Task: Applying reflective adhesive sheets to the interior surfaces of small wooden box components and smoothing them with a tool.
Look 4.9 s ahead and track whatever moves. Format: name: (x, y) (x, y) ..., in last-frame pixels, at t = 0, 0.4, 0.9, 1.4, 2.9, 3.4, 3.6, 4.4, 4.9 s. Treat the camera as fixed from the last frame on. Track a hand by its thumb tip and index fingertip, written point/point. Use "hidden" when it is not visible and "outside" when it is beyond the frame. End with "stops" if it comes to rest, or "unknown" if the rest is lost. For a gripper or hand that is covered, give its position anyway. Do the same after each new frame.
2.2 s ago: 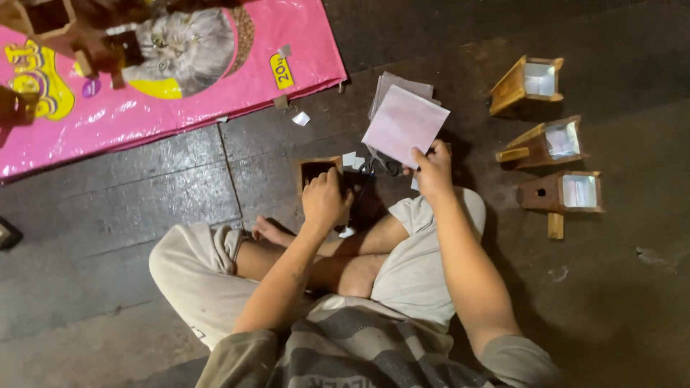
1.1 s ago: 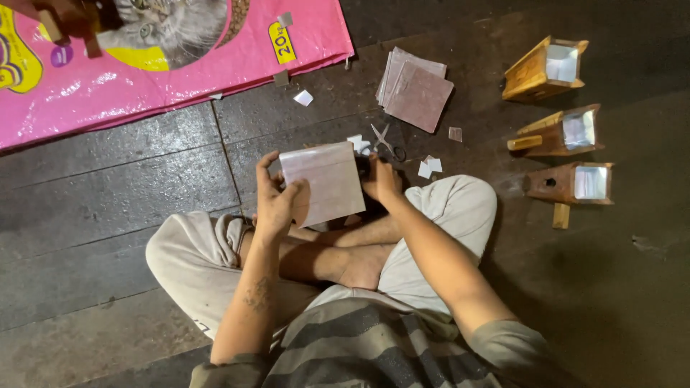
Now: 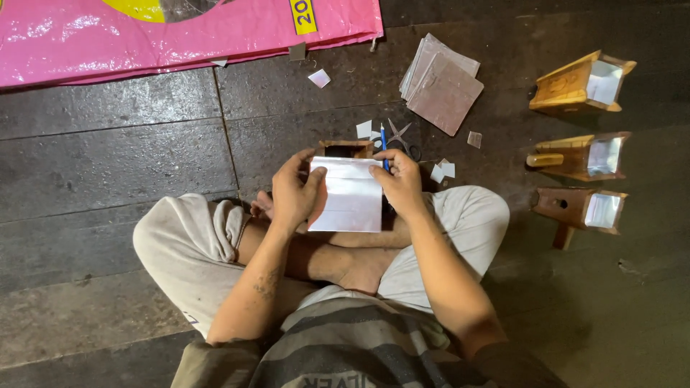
blue pen-like tool: (384, 151) (387, 165) (386, 167) (385, 167) (390, 162) (367, 174) (366, 173) (365, 167) (413, 172)
right hand: (371, 167)/(374, 155) (374, 161)/(380, 153) (373, 161)/(379, 154) (373, 161)/(378, 153) (355, 151)/(368, 152) (328, 163)/(342, 164) (328, 162)/(340, 163) (328, 161)/(340, 162) (373, 159)/(383, 161)

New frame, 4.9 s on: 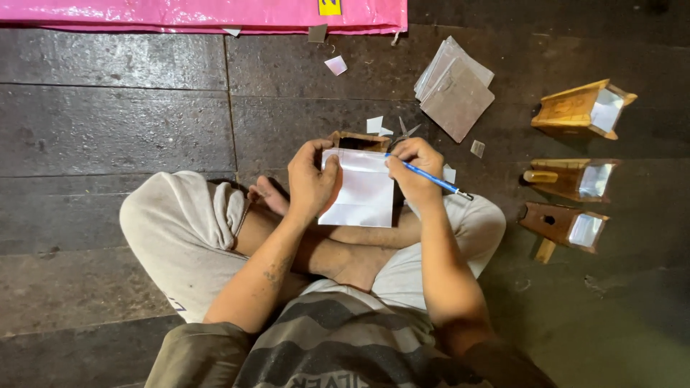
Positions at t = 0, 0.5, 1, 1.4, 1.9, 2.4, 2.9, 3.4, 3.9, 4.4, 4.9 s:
square reflective sheet: (357, 189) (356, 189) (356, 188) (356, 189) (356, 189) (356, 190) (354, 190) (351, 178) (400, 170) (391, 188) (367, 195)
blue pen-like tool: (429, 177) (431, 171) (433, 167) (432, 166) (406, 172) (407, 163) (406, 163) (435, 202) (483, 225) (478, 207) (442, 184)
small wooden box with peg: (360, 142) (360, 142) (360, 142) (360, 142) (360, 142) (360, 142) (360, 142) (360, 142) (343, 170) (343, 155) (356, 151)
left hand: (333, 157)/(329, 145) (333, 158)/(329, 145) (333, 157)/(330, 144) (334, 157)/(330, 145) (333, 157)/(331, 146) (333, 157)/(331, 147) (334, 158)/(331, 146) (319, 153)/(315, 131) (329, 148)/(326, 124) (329, 164)/(317, 144) (335, 167)/(329, 150)
right hand: (388, 158)/(399, 162) (390, 158)/(400, 160) (388, 159)/(399, 160) (389, 157)/(399, 159) (370, 159)/(381, 158) (371, 157)/(374, 158) (370, 158)/(374, 159) (411, 167)/(416, 157) (432, 183)/(445, 177) (428, 174)/(428, 174) (390, 168)/(391, 163)

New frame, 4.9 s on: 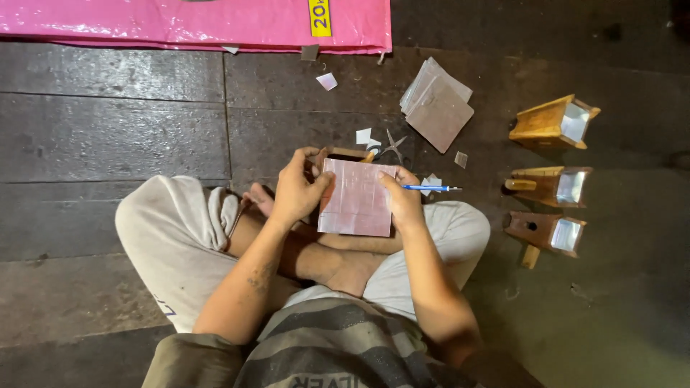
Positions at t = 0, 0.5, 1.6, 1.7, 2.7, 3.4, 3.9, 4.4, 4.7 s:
blue pen-like tool: (428, 188) (430, 185) (411, 191) (411, 190) (422, 211) (411, 196) (409, 197) stops

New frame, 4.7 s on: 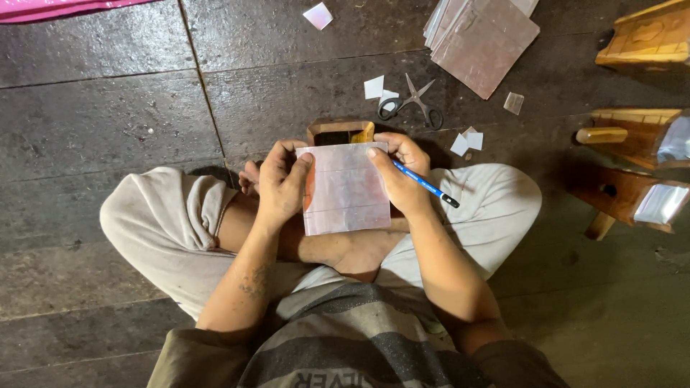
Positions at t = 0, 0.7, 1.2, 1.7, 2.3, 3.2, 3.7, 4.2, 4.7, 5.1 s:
blue pen-like tool: (424, 183) (429, 182) (432, 183) (374, 178) (365, 172) (368, 166) (420, 176) (426, 171) (425, 170) (428, 164)
right hand: (371, 150)/(376, 136) (377, 147)/(377, 137) (391, 144)/(390, 130) (321, 163)/(332, 161) (315, 157)/(325, 159) (318, 159)/(326, 160) (368, 154)/(380, 158) (375, 150)/(384, 154) stops

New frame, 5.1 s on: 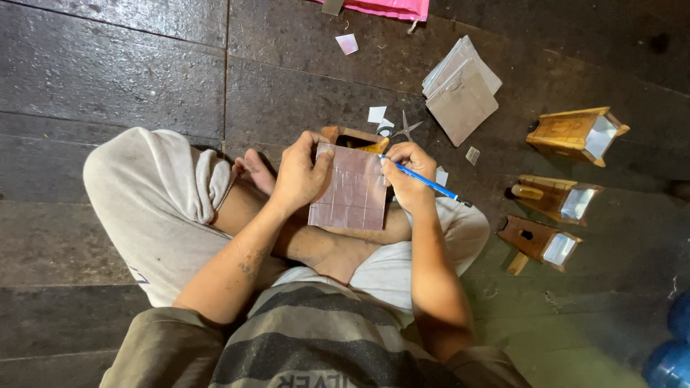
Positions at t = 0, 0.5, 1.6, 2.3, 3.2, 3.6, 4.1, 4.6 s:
square reflective sheet: (348, 186) (354, 182) (387, 190) (350, 180) stops
blue pen-like tool: (426, 181) (448, 225) (485, 232) (429, 176) (431, 183) stops
left hand: (329, 152)/(327, 143) (324, 147)/(325, 138) (327, 142)/(317, 140) (323, 147)/(321, 124) (333, 148)/(327, 128) stops
right hand: (382, 160)/(391, 164) (420, 175)/(417, 169) (430, 186)/(435, 184) (381, 154)/(389, 143) stops

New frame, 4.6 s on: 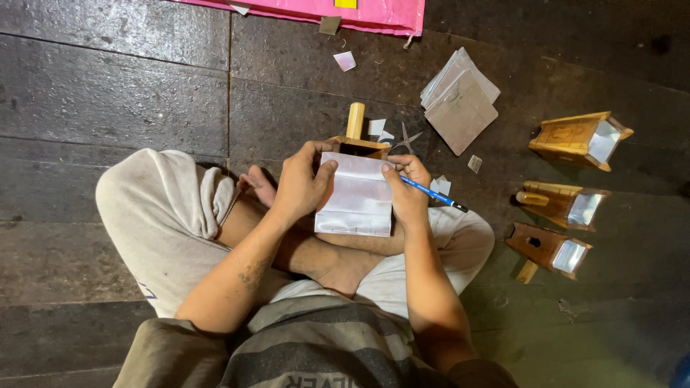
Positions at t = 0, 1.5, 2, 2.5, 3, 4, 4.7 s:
blue pen-like tool: (431, 193) (394, 177) (393, 175) (390, 174) (389, 170) (429, 185) (430, 183)
right hand: (383, 165)/(389, 157) (349, 160)/(358, 161) (347, 161)/(356, 160) (346, 160)/(354, 160) (351, 155)/(356, 154) (388, 167)/(394, 169) (389, 167)/(395, 169)

